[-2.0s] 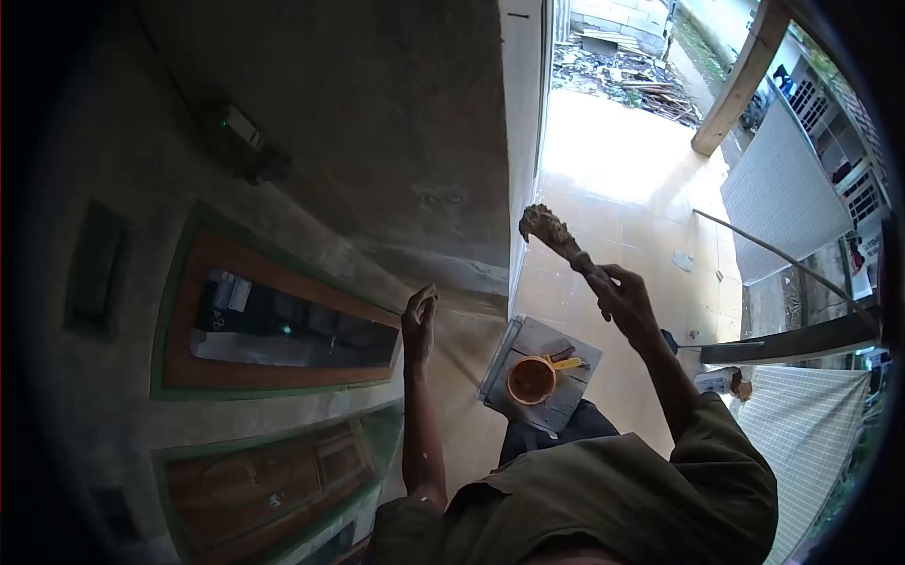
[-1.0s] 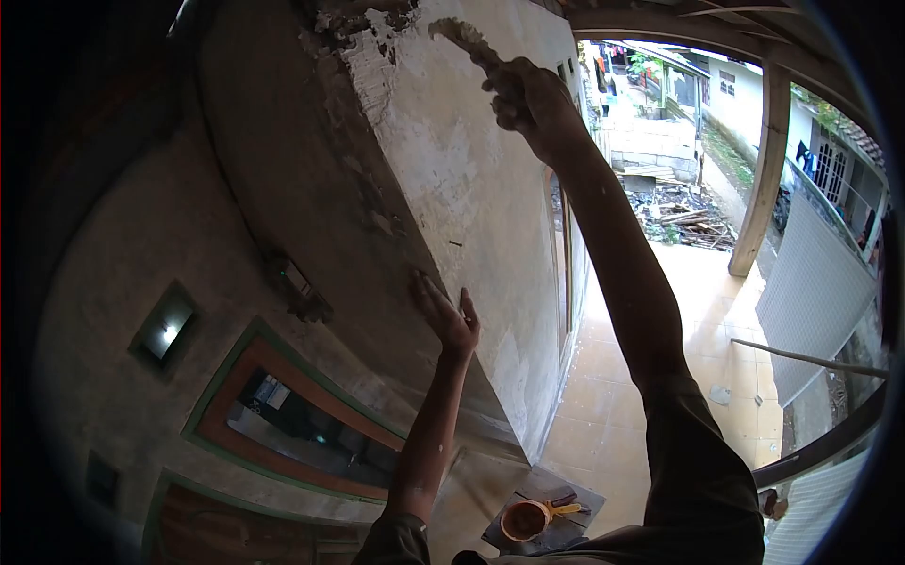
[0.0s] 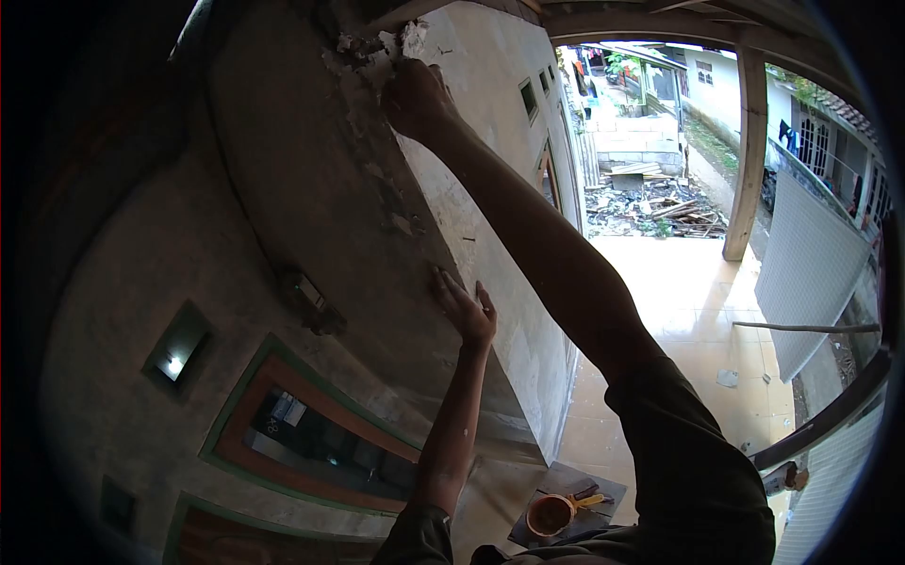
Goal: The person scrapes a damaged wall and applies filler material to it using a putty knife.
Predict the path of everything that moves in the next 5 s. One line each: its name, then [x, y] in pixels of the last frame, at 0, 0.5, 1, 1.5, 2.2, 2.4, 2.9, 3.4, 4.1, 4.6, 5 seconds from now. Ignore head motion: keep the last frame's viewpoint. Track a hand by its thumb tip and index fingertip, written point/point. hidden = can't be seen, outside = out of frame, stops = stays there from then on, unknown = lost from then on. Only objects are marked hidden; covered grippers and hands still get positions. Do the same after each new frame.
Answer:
filler-coated putty knife: [410, 49] [457, 68] [426, 47] [413, 67] [455, 37] [451, 36] [440, 36] [429, 59] [445, 67] [433, 103] [440, 77]
right hand: [379, 94]/[392, 85] [467, 103]/[464, 92] [422, 72]/[430, 75] [443, 116]/[430, 86] [459, 35]/[464, 29] [461, 34]/[477, 36] [443, 39]/[462, 48] [441, 69]/[436, 62] [475, 93]/[459, 69] [451, 140]/[447, 124] [461, 107]/[455, 80]

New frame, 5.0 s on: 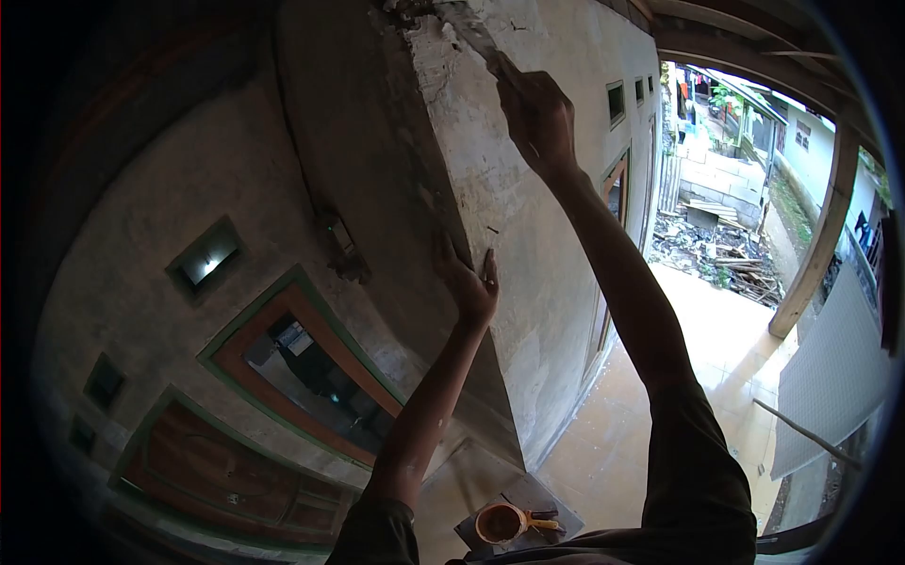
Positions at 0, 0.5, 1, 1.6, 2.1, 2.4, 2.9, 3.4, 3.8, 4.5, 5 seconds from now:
filler-coated putty knife: [486, 51] [486, 60] [477, 61] [472, 76] [483, 46] [478, 55] [450, 20] [468, 14] [514, 23] [419, 23] [459, 18]
right hand: [505, 87]/[503, 57] [506, 92]/[500, 68] [499, 102]/[494, 79] [499, 118]/[491, 92] [502, 85]/[497, 63] [491, 95]/[495, 65] [451, 38]/[445, 10] [485, 36]/[461, 9] [541, 55]/[527, 21] [472, 43]/[432, 15] [504, 32]/[469, 9]

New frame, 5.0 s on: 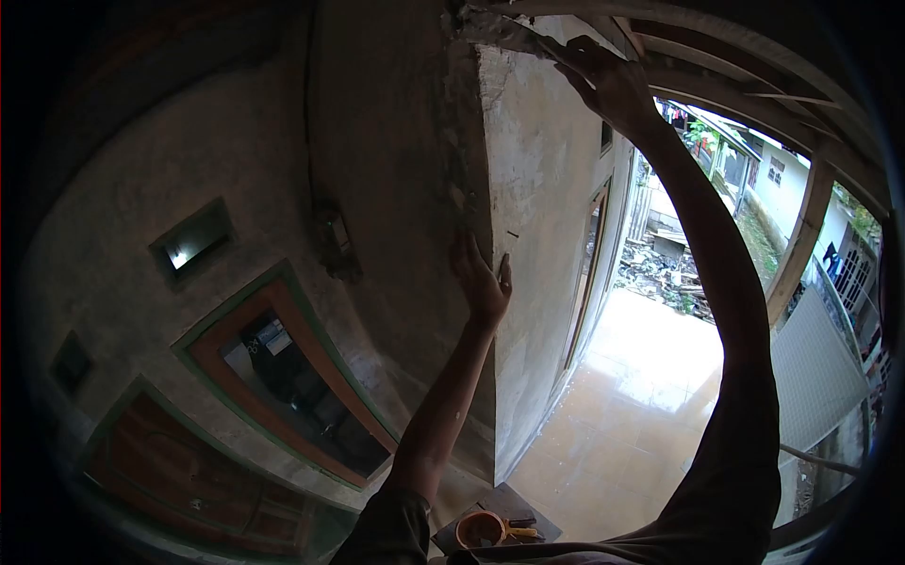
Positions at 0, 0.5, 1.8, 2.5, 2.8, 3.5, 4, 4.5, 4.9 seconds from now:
filler-coated putty knife: [530, 42] [494, 31] [422, 8] [404, 9] [471, 7] [487, 42] [495, 32] [458, 38] [453, 182]
right hand: [563, 64]/[544, 38] [543, 63]/[521, 33] outside outside [507, 1]/outside [544, 62]/[495, 34] [540, 40]/[495, 22] [499, 63]/[474, 27] [468, 222]/[463, 206]

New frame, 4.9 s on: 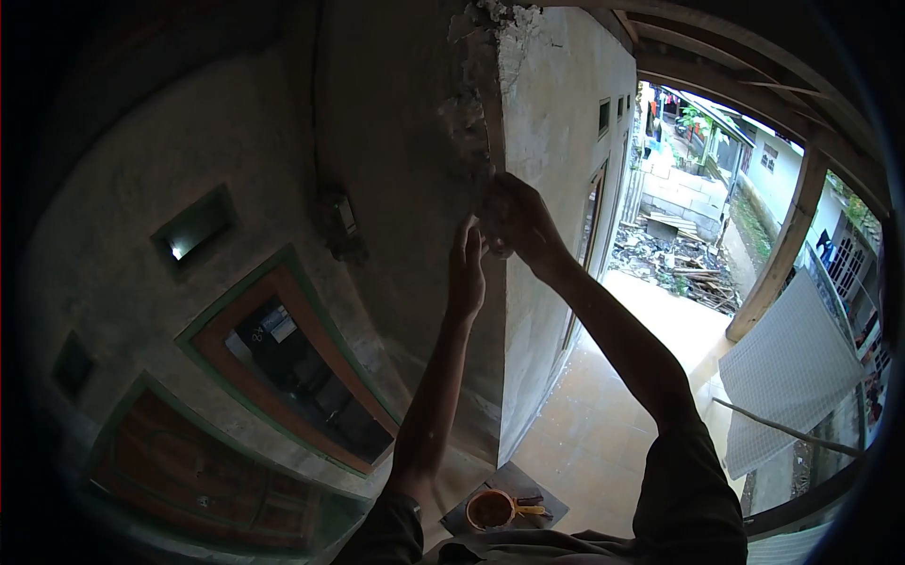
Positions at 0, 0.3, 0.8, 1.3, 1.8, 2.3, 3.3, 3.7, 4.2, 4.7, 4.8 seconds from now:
filler-coated putty knife: [477, 158] [455, 154] [404, 105] [393, 68] [414, 52] [421, 40] [545, 145] [557, 71] [530, 28] [549, 52] [551, 52]
left hand: [490, 232]/[477, 209] [458, 199]/[457, 179] [389, 127]/[370, 118] [382, 80]/[367, 77] [406, 66]/[393, 63] [412, 53]/[396, 50] [529, 189]/[527, 176] [525, 233]/[540, 195] [516, 263]/[532, 228] [542, 236]/[548, 222] [544, 226]/[549, 214]
right hand: [494, 194]/[485, 181] [497, 183]/[489, 178] [524, 226]/[527, 215] [526, 230]/[523, 221] [527, 228]/[523, 221] [525, 227]/[521, 222] [536, 202]/[512, 178] [568, 99]/[564, 117] [549, 52]/[554, 60] [566, 74]/[552, 80] [565, 75]/[550, 80]

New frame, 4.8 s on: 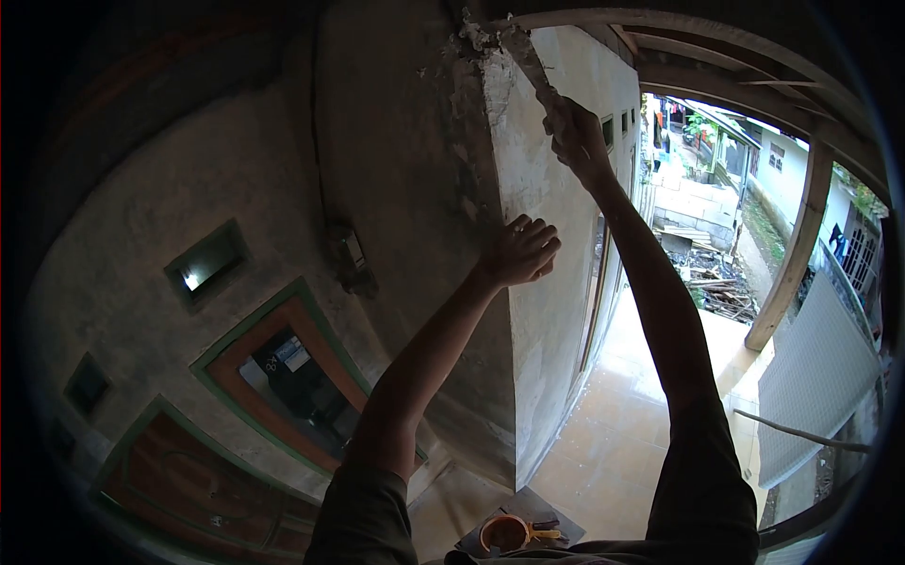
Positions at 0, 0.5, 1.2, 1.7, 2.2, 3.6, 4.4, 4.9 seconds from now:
filler-coated putty knife: [537, 78] [521, 79] [552, 85] [521, 50] [542, 58] [523, 138] [529, 92] [519, 116]
right hand: [552, 101]/[540, 107] [537, 106]/[541, 90] [562, 111]/[562, 102] [541, 61]/[538, 54] [574, 73]/[565, 64] [539, 167]/[533, 170] [542, 123]/[535, 123] [530, 143]/[523, 140]

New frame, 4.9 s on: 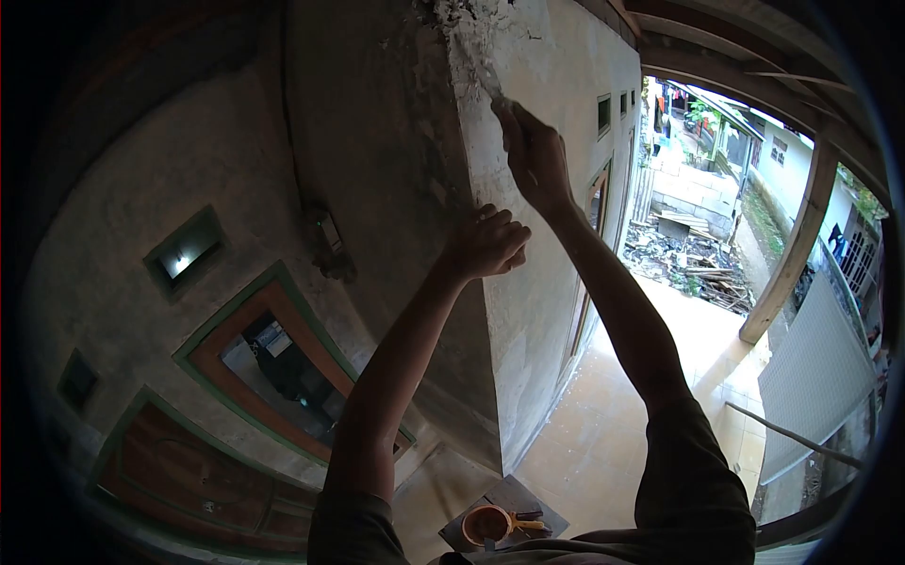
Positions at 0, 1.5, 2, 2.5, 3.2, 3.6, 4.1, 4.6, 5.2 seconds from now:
filler-coated putty knife: [492, 88] [563, 82] [495, 132] [501, 136] [503, 108] [479, 117] [476, 111] [444, 54] [393, 61]
left hand: [518, 249]/[516, 242] [523, 285]/[521, 273] stops
right hand: [504, 118]/[499, 115] [566, 114]/[579, 114] [505, 172]/[509, 135] [512, 176]/[519, 141] [518, 160]/[523, 122] [511, 170]/[503, 123] [515, 141]/[492, 113] [468, 77]/[444, 55] [416, 67]/[393, 53]

